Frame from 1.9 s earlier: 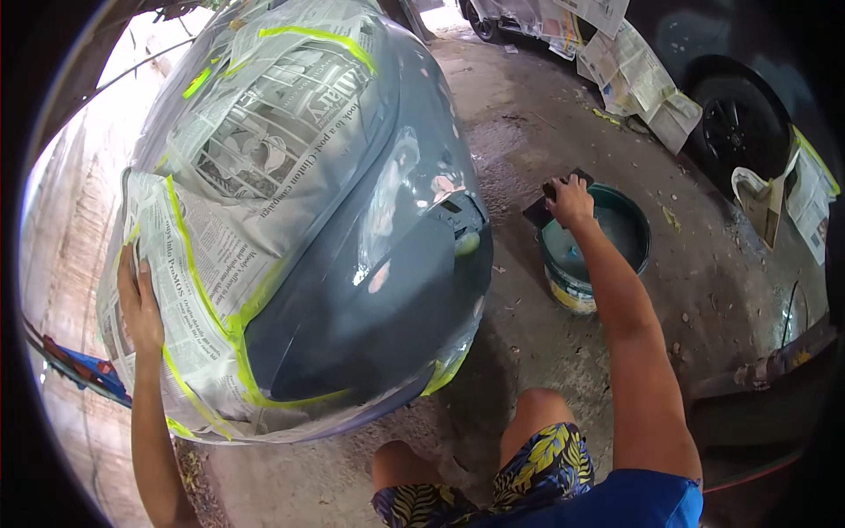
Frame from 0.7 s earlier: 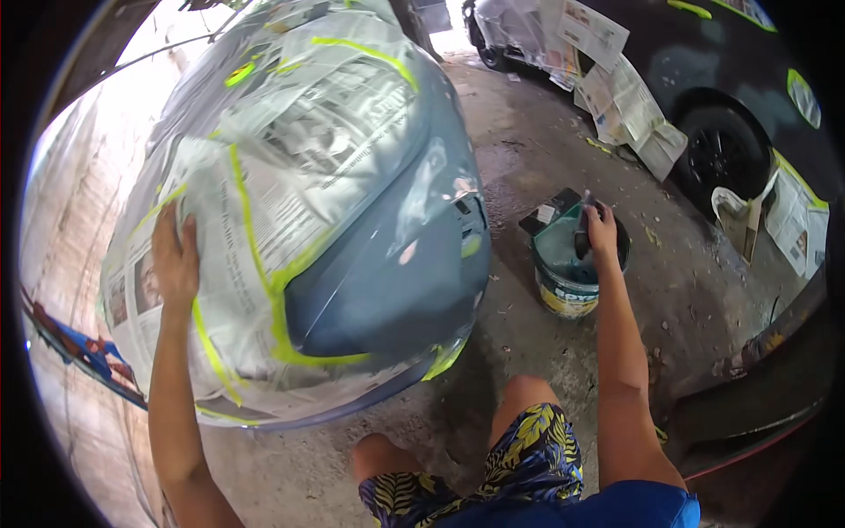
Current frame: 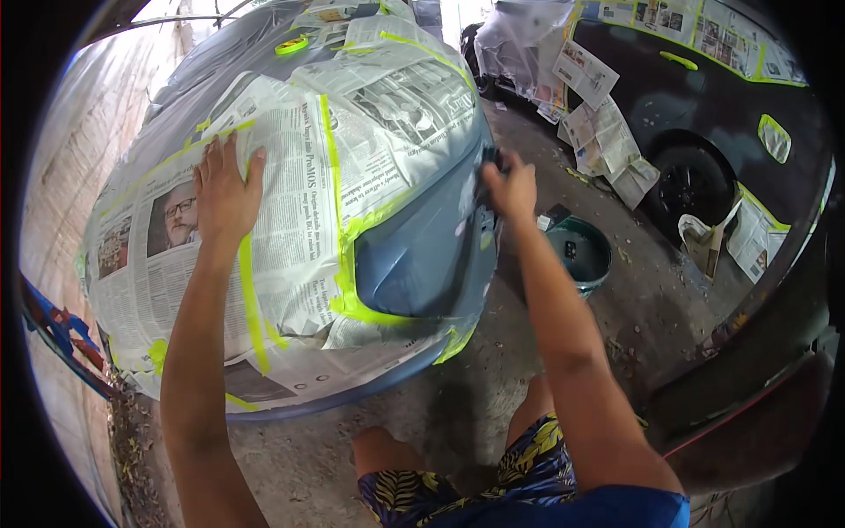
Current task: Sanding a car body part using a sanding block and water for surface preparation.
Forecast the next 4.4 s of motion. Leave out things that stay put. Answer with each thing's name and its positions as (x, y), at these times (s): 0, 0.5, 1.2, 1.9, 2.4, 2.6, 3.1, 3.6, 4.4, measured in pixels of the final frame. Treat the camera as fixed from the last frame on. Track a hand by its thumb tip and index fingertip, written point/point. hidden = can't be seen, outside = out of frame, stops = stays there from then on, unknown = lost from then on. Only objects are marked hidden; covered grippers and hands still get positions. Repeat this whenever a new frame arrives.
black sanding block: (494, 176) (471, 214) (474, 197) (490, 167) (486, 181) (493, 154) (492, 161) (484, 189) (496, 187)
right hand: (483, 171)/(501, 158) (468, 200)/(490, 177) (471, 188)/(493, 169) (483, 159)/(502, 145) (483, 167)/(501, 150) (486, 153)/(501, 138) (487, 147)/(508, 139) (479, 180)/(498, 161) (487, 182)/(508, 170)

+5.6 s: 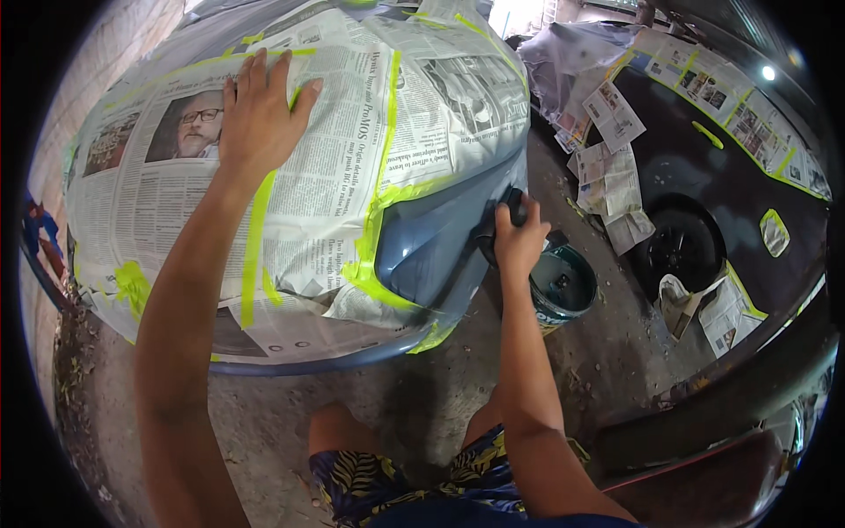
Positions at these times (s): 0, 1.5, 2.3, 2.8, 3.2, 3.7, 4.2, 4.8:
black sanding block: (506, 216) (506, 210) (520, 183) (520, 189) (524, 177) (505, 219) (509, 200) (515, 189)
right hand: (506, 193)/(527, 190) (506, 193)/(528, 189) (524, 167)/(541, 167) (523, 168)/(540, 165) (520, 162)/(536, 159) (510, 193)/(532, 187) (510, 190)/(531, 187) (513, 177)/(533, 176)

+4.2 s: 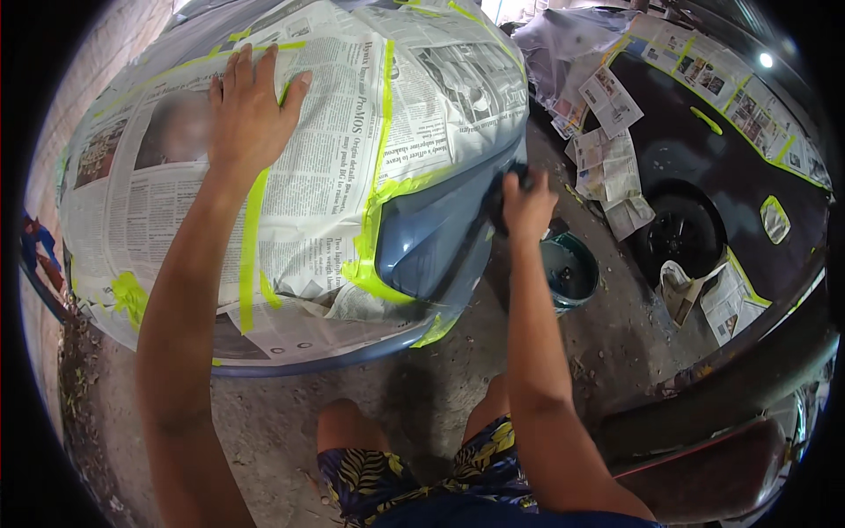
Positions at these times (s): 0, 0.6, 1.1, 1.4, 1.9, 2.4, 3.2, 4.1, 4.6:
black sanding block: (510, 190) (515, 179) (508, 186) (512, 197) (520, 173) (511, 186) (509, 185) (512, 181) (511, 196)
right hand: (510, 179)/(532, 175) (512, 166)/(533, 164) (513, 171)/(536, 166) (515, 179)/(535, 175) (520, 158)/(538, 155) (518, 164)/(537, 163) (511, 177)/(535, 169) (515, 170)/(537, 168) (518, 171)/(537, 166)

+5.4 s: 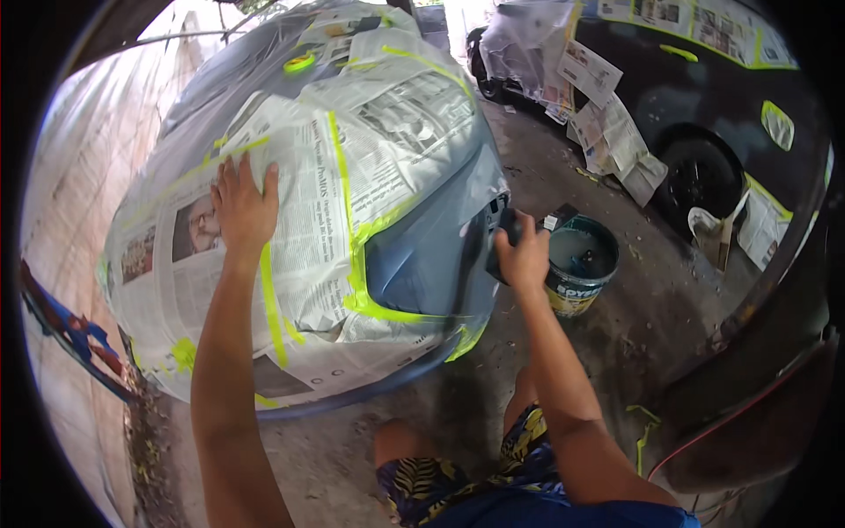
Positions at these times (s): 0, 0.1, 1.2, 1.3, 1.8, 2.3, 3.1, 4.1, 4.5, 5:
black sanding block: (503, 242) (529, 251) (559, 206) (560, 209) stops
dark sandpaper sheet: hidden hidden hidden hidden hidden hidden (587, 263) (579, 243) (576, 269) (539, 231)
left hand: (273, 169)/(243, 153) (273, 170)/(243, 153) (244, 178)/(231, 162) (245, 177)/(232, 162) (248, 174)/(232, 161) (242, 173)/(228, 163) (227, 180)/(216, 167) (247, 173)/(234, 162) stops
right hand: (502, 235)/(522, 215) (524, 241)/(542, 225) (556, 210)/(563, 197) (560, 207)/(565, 198) (572, 277)/(571, 273) (567, 275)/(567, 268) (591, 251)/(589, 249) (583, 254)/(586, 246) (573, 260)/(577, 255) (544, 229)/(541, 216)

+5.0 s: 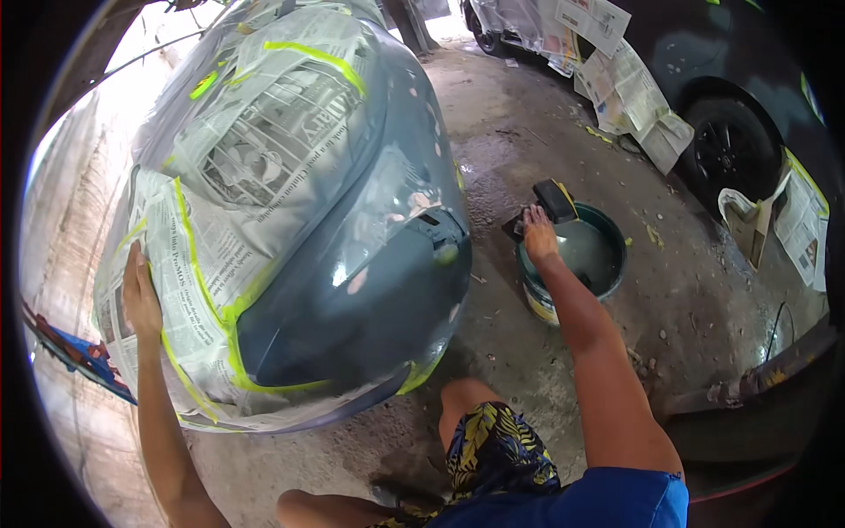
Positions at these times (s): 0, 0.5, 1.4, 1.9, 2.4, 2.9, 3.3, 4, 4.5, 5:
dark sandpaper sheet: (523, 224) (562, 223) (369, 202) (374, 195) (378, 188) (383, 182) (383, 190) (383, 203) (383, 214) hidden
left hand: (138, 259)/(135, 244) (140, 256)/(135, 244) (152, 252)/(142, 237) (155, 251)/(142, 236) unknown
right hand: (528, 222)/(525, 205) (564, 225)/(560, 213) (353, 227)/(376, 193) (347, 255)/(359, 215) (357, 241)/(376, 202) (361, 221)/(380, 183) (370, 216)/(393, 178) (361, 240)/(372, 197) (371, 251)/(384, 211) (343, 280)/(351, 236)

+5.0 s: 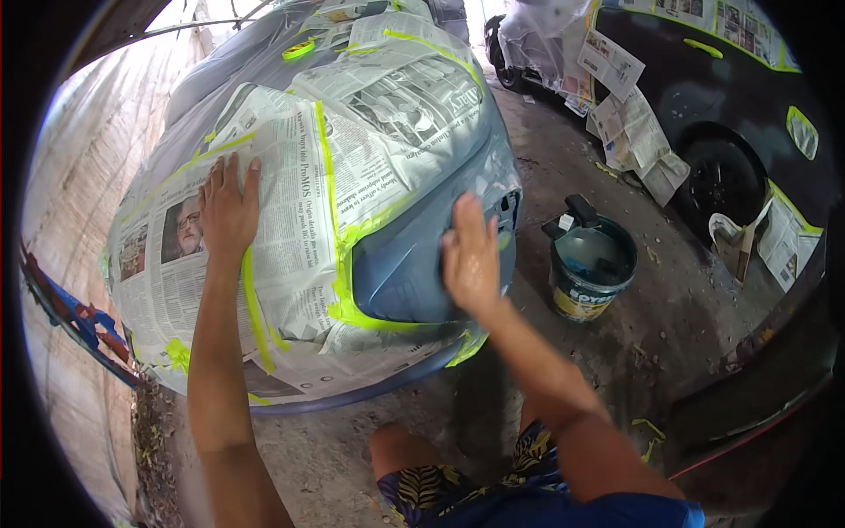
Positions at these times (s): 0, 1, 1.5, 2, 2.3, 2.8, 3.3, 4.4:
dark sandpaper sheet: hidden hidden hidden (487, 161) (487, 169) (486, 183) (486, 198) (490, 188)
right hand: (456, 227)/(467, 193) (410, 268)/(430, 228) (454, 226)/(472, 194) (478, 179)/(492, 162) (468, 207)/(480, 179) (476, 202)/(486, 174) (474, 220)/(481, 188) (490, 200)/(494, 173)

